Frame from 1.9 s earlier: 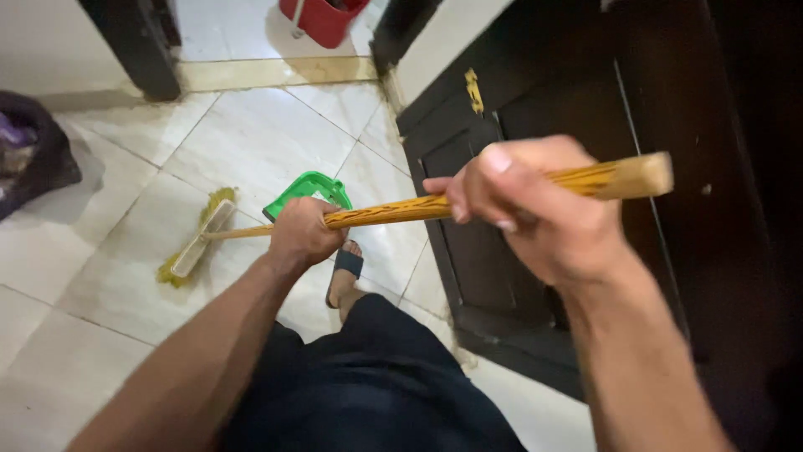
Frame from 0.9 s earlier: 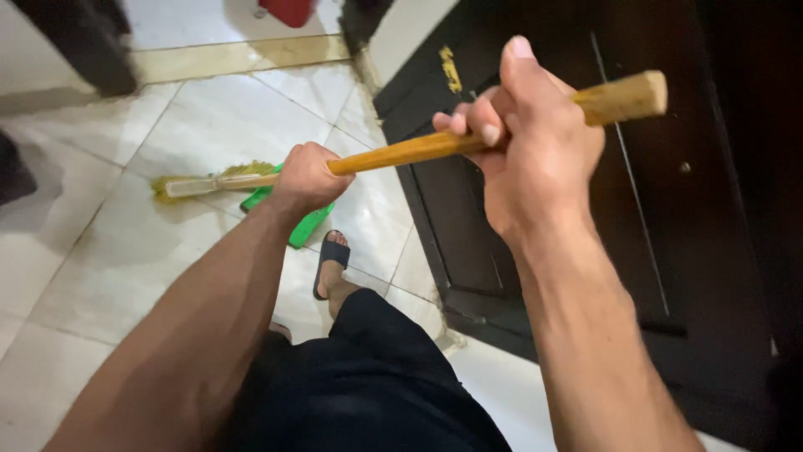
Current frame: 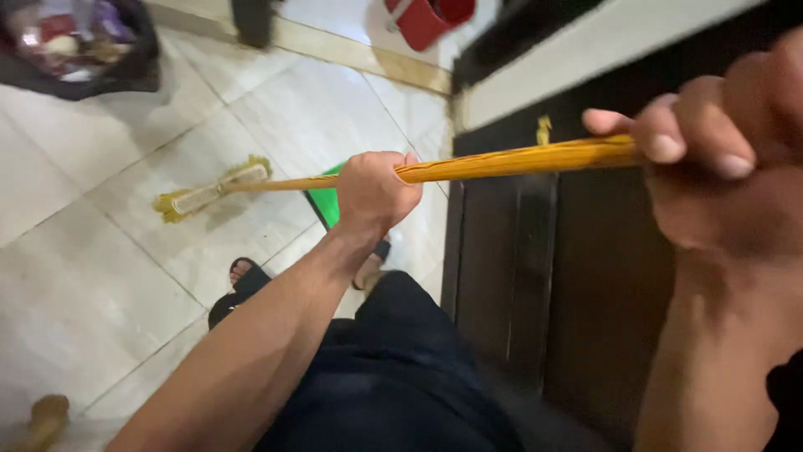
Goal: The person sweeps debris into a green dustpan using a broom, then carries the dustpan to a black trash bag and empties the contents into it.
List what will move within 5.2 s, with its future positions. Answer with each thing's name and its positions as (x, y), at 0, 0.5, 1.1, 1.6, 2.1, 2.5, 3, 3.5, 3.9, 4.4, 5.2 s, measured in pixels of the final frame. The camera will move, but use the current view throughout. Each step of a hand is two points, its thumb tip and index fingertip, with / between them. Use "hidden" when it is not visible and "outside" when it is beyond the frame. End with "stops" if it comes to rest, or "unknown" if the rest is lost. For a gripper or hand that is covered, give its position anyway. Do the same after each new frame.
broom with wooden handle and yellow bristles: (408, 173) (283, 227) (242, 269) (219, 280) (104, 390) (88, 423) (90, 416) (87, 425) (90, 388) (55, 403) outside
left hand: (417, 159)/(404, 182) (302, 216)/(288, 225) (271, 237)/(262, 242) (266, 247)/(260, 247) (181, 330)/(177, 333) (163, 354)/(165, 359) (163, 347)/(167, 345) (164, 355)/(168, 349) (175, 312)/(185, 315) (141, 339)/(136, 342) (121, 367)/(121, 373)
right hand: (800, 69)/(751, 178) (406, 201)/(433, 248) (387, 261)/(419, 248) (173, 369)/(313, 317) outside/(105, 397) outside outside outside outside outside outside

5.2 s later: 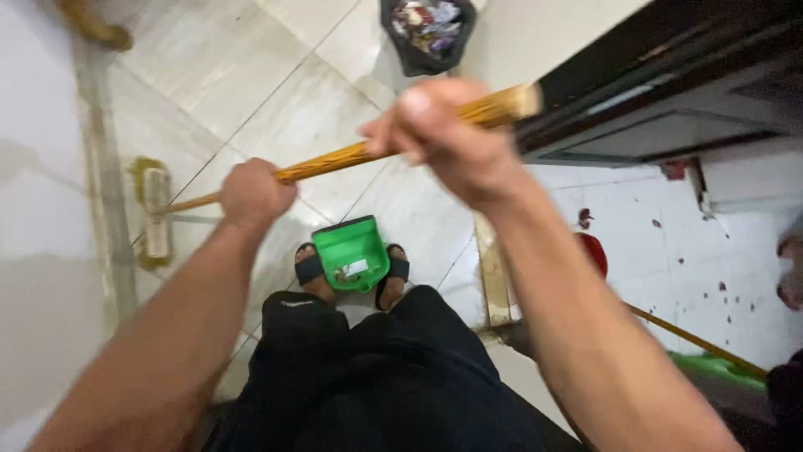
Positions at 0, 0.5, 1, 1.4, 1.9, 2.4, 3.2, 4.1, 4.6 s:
broom with wooden handle and yellow bristles: (301, 171) (323, 169) (247, 195) (312, 180) (342, 163) (374, 167) (354, 193) (463, 179) (518, 220)
left hand: (319, 187)/(302, 188) (334, 181)/(315, 185) (256, 207)/(244, 214) (315, 195)/(305, 199) (333, 185)/(321, 187) (363, 189)/(349, 187) (349, 212)/(333, 206) (448, 193)/(432, 192) (510, 238)/(486, 233)
right hand: (439, 111)/(451, 152) (400, 95)/(455, 132) (316, 138)/(357, 160) (380, 116)/(433, 152) (518, 70)/(538, 124) (486, 91)/(514, 146) (454, 156)/(483, 196) (685, 139)/(667, 189) outside

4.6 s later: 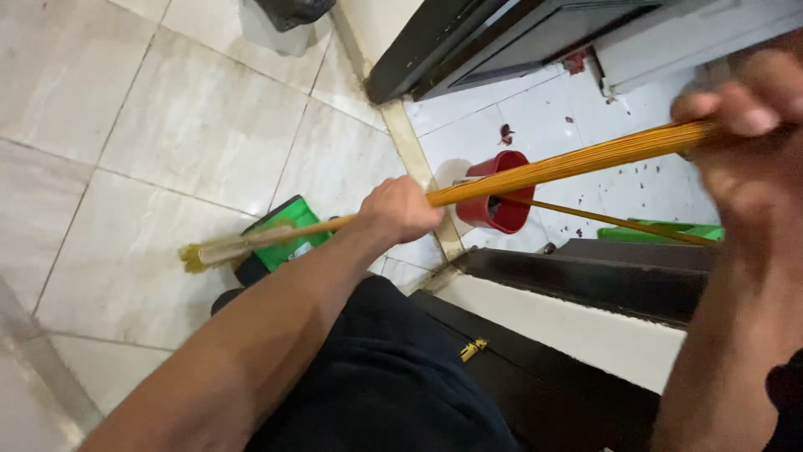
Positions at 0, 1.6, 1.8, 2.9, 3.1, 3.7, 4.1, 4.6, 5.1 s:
broom with wooden handle and yellow bristles: (439, 197) (351, 190) (334, 192) (265, 209) (303, 228) (293, 185) (259, 192) (458, 239) (531, 153)
left hand: (438, 213)/(414, 211) (353, 203)/(336, 201) (331, 208)/(317, 205) (282, 208)/(268, 212) (313, 233)/(305, 233) (292, 187)/(282, 180) (257, 188)/(243, 198) (445, 238)/(417, 255) (478, 154)/(469, 145)
right hand: outside (674, 13)/(665, 92) (593, 43)/(592, 116) (412, 56)/(441, 129) (424, 81)/(459, 134) (553, 74)/(541, 141) (357, 109)/(373, 159) (746, 116)/(757, 182) outside/(767, 195)

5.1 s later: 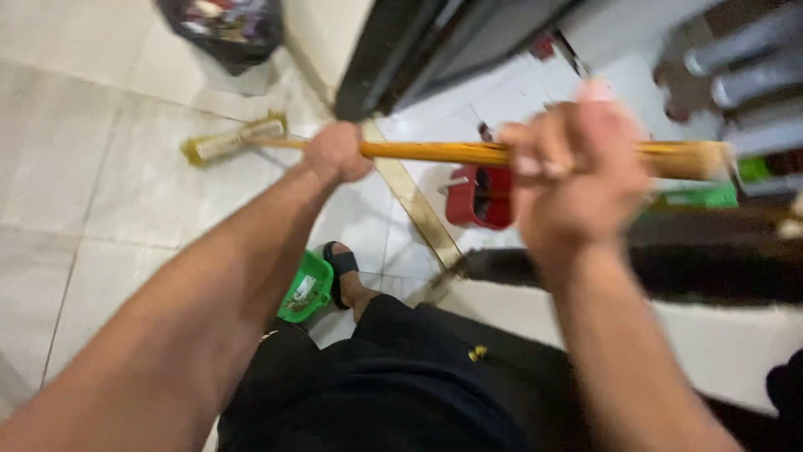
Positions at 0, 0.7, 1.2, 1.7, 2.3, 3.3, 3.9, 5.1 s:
broom with wooden handle and yellow bristles: (383, 149) (435, 190) (413, 180) (236, 184) (256, 169) (282, 208) (115, 234) (102, 220)
left hand: (367, 156)/(359, 149) (443, 198)/(419, 206) (417, 185)/(409, 189) (244, 195)/(230, 199) (252, 188)/(248, 195) (276, 231)/(269, 238) (143, 242)/(132, 247) (139, 223)/(117, 230)
right hand: (604, 102)/(578, 160) (661, 90)/(663, 141) outside/(742, 57) (298, 9)/(337, 90) outside outside/(417, 5) outside/(89, 194) (55, 220)/(138, 234)

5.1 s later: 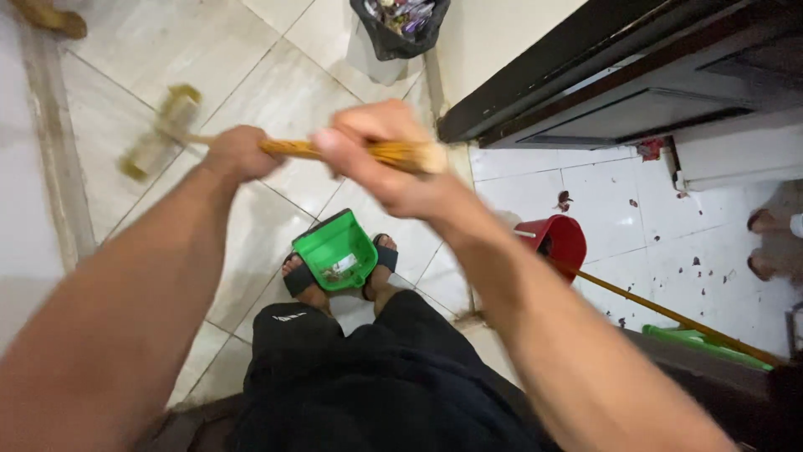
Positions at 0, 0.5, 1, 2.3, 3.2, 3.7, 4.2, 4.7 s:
broom with wooden handle and yellow bristles: (279, 147) (509, 186) (408, 132) outside (192, 213) stops
green plastic dustpan: (336, 251) (336, 251) (336, 251) (336, 251) (336, 251) (336, 251) (356, 216) (364, 206)
left hand: (286, 160)/(265, 157) (485, 207)/(474, 209) (402, 150)/(390, 164) outside (248, 291)/(253, 289) (340, 250)/(338, 251) (351, 235)/(332, 237) (347, 228)/(336, 227)
right hand: (326, 142)/(353, 179) outside outside (33, 250)/(45, 213) (259, 216)/(260, 214) (398, 230)/(395, 233) (387, 220)/(394, 215) (397, 218)/(402, 209)

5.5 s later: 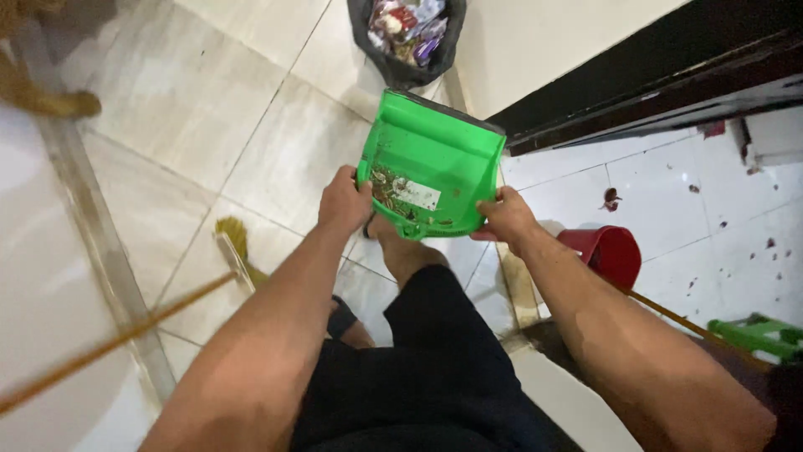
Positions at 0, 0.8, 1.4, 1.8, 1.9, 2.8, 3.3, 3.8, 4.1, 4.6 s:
green plastic dustpan: (429, 166) (389, 85) (380, 53) (379, 53) (377, 52) (399, 81) (440, 158) (565, 235) (590, 257) (616, 239)
left hand: (369, 183)/(358, 177) (326, 41)/(331, 44) outside outside outside (342, 17)/(338, 28) (434, 78)/(423, 90) (608, 214)/(592, 213) (626, 254)/(621, 248) (660, 235)/(660, 229)
right hand: (479, 204)/(484, 202) (449, 46)/(443, 58) outside outside outside (461, 69)/(453, 82) (501, 204)/(489, 204) (602, 298)/(593, 288) (627, 322)/(619, 310) (611, 298)/(617, 312)

